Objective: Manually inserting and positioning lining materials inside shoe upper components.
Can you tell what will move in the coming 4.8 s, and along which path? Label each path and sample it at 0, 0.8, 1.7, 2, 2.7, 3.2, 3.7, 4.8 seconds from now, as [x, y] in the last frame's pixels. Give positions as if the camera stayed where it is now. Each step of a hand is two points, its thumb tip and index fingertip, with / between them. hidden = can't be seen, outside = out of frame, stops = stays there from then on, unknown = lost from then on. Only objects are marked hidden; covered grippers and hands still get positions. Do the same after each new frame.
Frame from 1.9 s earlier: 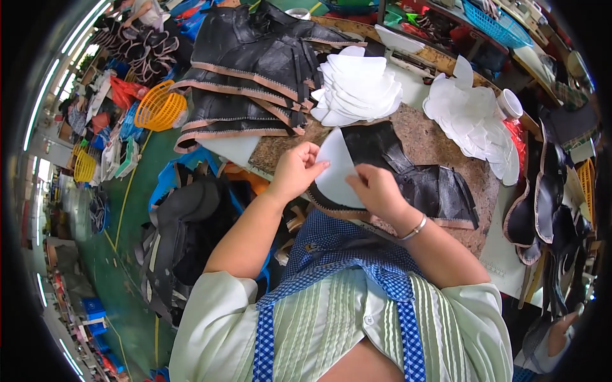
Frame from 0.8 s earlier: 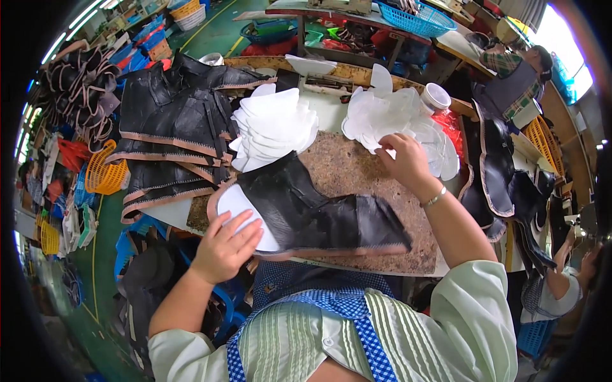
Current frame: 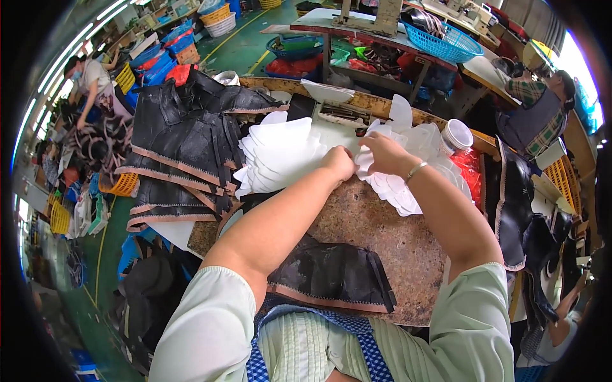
black leather shoe upper: [320, 267] [320, 267] [320, 267] [293, 246] [297, 276] [286, 245] [290, 255] [290, 259]
white notched heel reinforcement piece: hidden [432, 160] [428, 214] [370, 241] [395, 241] [343, 280] [352, 278] [343, 286]
left hand: [356, 165]/[352, 158] [357, 175]/[353, 170] [327, 271]/[332, 263] [335, 278]/[336, 274] [256, 339]/[257, 338] [320, 277]/[311, 261] [331, 302]/[343, 277] [330, 298]/[333, 290]
right hand: [370, 174]/[362, 150] [457, 163]/[450, 162] [445, 255]/[448, 240] [398, 262]/[397, 256] [417, 267]/[417, 260] [373, 283]/[376, 276] [375, 273]/[374, 272] [355, 302]/[352, 297]

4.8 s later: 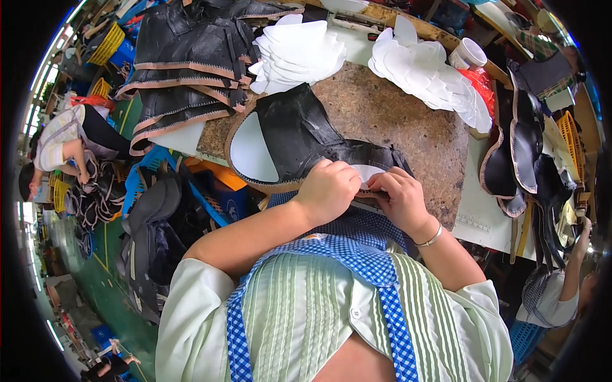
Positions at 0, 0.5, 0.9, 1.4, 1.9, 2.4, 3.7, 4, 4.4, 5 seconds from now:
black leather shoe upper: [311, 143] [315, 145] [316, 149] [394, 113] [326, 172] [373, 193] [335, 216] [318, 227] [330, 199] [347, 164]
white toe reinforcement piece: [251, 151] [251, 151] [251, 151] [291, 151] hidden hidden hidden hidden hidden hidden
white notched heel reinforcement piece: [366, 177] [376, 186] [373, 186] hidden hidden hidden hidden hidden hidden hidden
grey fleece-backed shoe lining: hidden hidden hidden hidden hidden hidden hidden hidden [124, 263] [150, 218]
left hand: [353, 190]/[355, 182] [356, 192]/[365, 176] [373, 195]/[373, 179] [385, 166]/[375, 166] [212, 123]/[251, 98] [349, 139]/[347, 124] [332, 179]/[332, 163] [334, 173]/[328, 157] [256, 169]/[227, 145] [121, 217]/[119, 222]
right hand: [378, 196]/[377, 188] [385, 182]/[388, 168] [402, 172]/[396, 156] [441, 149]/[434, 121] [389, 139]/[373, 108] [395, 152]/[405, 113] [360, 165]/[357, 147] [360, 151]/[356, 145] [396, 105]/[392, 101] [424, 118]/[418, 113]

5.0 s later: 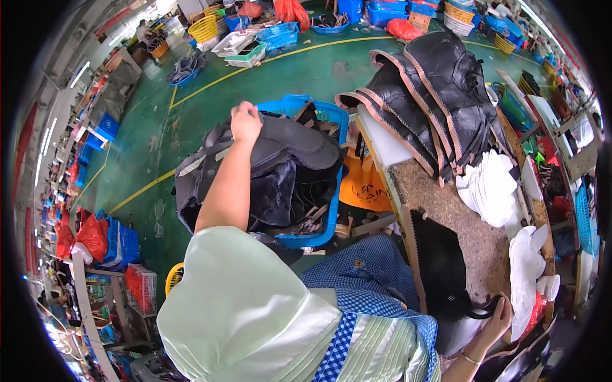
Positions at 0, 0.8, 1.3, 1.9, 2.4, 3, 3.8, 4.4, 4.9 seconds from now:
black leather shoe upper: [447, 282] [460, 284] [477, 294] [477, 294] [477, 294] [477, 296] [488, 363] [479, 351] [479, 354]
grey fleece-backed shoe lining: [282, 143] [289, 141] [339, 138] [437, 166] [439, 168] [464, 145] [533, 306] [517, 307] [521, 309]
grey shoe lining with pale strip: hidden hidden hidden hidden [493, 168] [498, 193] stops
left hand: [261, 111]/[255, 111] [253, 87]/[249, 88] [310, 81]/[312, 78] [405, 75]/[409, 64] [397, 28]/[404, 27] [445, 76]/[442, 78] [511, 298]/[514, 299] [493, 312]/[476, 296] [485, 316]/[482, 305]
right hand: [502, 300]/[502, 294] [511, 290]/[509, 290] unknown

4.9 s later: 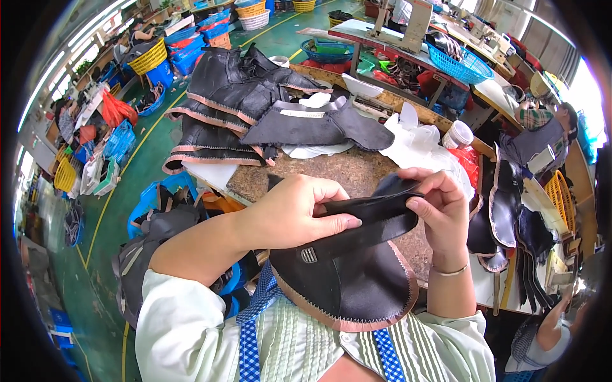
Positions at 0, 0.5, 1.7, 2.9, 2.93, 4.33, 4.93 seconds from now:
black leather shoe upper: [344, 267] [349, 263] [340, 268] [338, 264] [338, 265] [321, 258] [329, 240]
grey fleece-backed shoe lining: [387, 188] [362, 191] [370, 190] [384, 194] [384, 193] [344, 192] [342, 152]
left hand: [352, 226]/[348, 220] [341, 197]/[343, 202] [337, 209]/[339, 210] [340, 224]/[337, 215] [345, 221]/[342, 213] [323, 229]/[323, 160] [328, 207]/[290, 173]
right hand: [408, 202]/[421, 193] [407, 208]/[418, 198] [393, 208]/[402, 197] [395, 203]/[404, 189] [392, 203]/[398, 188] [359, 225]/[361, 213] [384, 181]/[399, 182]

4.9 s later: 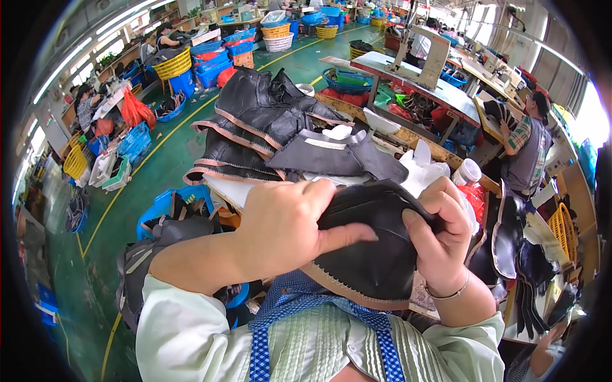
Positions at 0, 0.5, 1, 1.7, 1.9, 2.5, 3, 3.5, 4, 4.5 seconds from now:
black leather shoe upper: [368, 258] [351, 268] [355, 230] [355, 278] [355, 277] [370, 268] [366, 272] [366, 267] [361, 269] [362, 280]
white toe reinforcement piece: hidden hidden hidden [379, 221] [374, 222] [399, 236] hidden hidden hidden hidden
grey fleece-backed shoe lining: [373, 188] [370, 206] [401, 183] [379, 252] [378, 251] [363, 262] [369, 262] [371, 257] [364, 260] [373, 270]
left hand: [356, 233]/[327, 202] [358, 265]/[363, 249] [303, 204]/[322, 186] [351, 260]/[353, 227] [356, 259]/[355, 235] [342, 261]/[338, 245] [345, 257]/[343, 249] [341, 259]/[362, 243] [339, 262]/[349, 250] [341, 290]/[360, 270]
right hand: [405, 215]/[417, 216] [389, 243]/[405, 238] [438, 244]/[439, 217] [404, 272]/[436, 249] [406, 270]/[429, 247] [390, 274]/[396, 261] [396, 261]/[407, 257] [396, 263]/[396, 250] [363, 257]/[380, 225] [390, 311]/[397, 278]

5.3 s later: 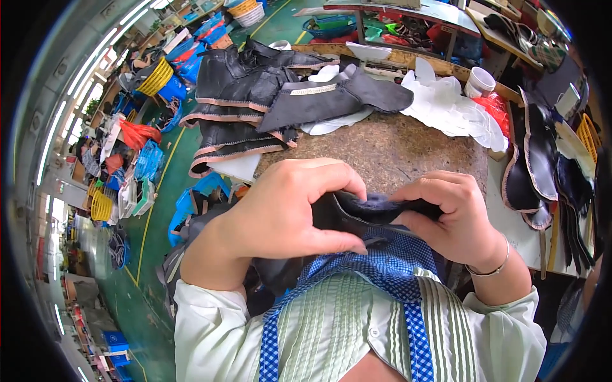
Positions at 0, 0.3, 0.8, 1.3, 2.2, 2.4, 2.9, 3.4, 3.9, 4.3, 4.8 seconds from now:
black leather shoe upper: [349, 220] [385, 195] [416, 249] [325, 238] [451, 253] [427, 159] [407, 113] [542, 105] [538, 133] [541, 127] [541, 127]
grey fleece-backed shoe lining: [375, 203] [388, 186] [427, 192] [418, 195] [432, 181] [430, 106] hidden hidden hidden hidden hidden
black leather shoe upper: [241, 81] [241, 81] [241, 81] [241, 81] [241, 81] [241, 81] [241, 81] [241, 81] [232, 77] [201, 58] [354, 166]
left hand: [353, 245]/[358, 203] [350, 206]/[357, 191] [348, 211]/[367, 189] [342, 186]/[349, 173] [377, 217]/[387, 197] [365, 157]/[372, 133] [318, 82]/[309, 83] [312, 158]/[304, 149] [251, 104]/[251, 86] [200, 73]/[197, 61] [377, 214]/[387, 182]
right hand: [400, 220]/[399, 201] [415, 209]/[419, 179] [437, 240]/[455, 210] [445, 216]/[443, 227] [438, 224]/[440, 193] [520, 147]/[481, 99] [434, 128]/[423, 110] [569, 139]/[574, 135] [547, 157]/[541, 158] [519, 155]/[514, 154] [429, 179]/[430, 178]

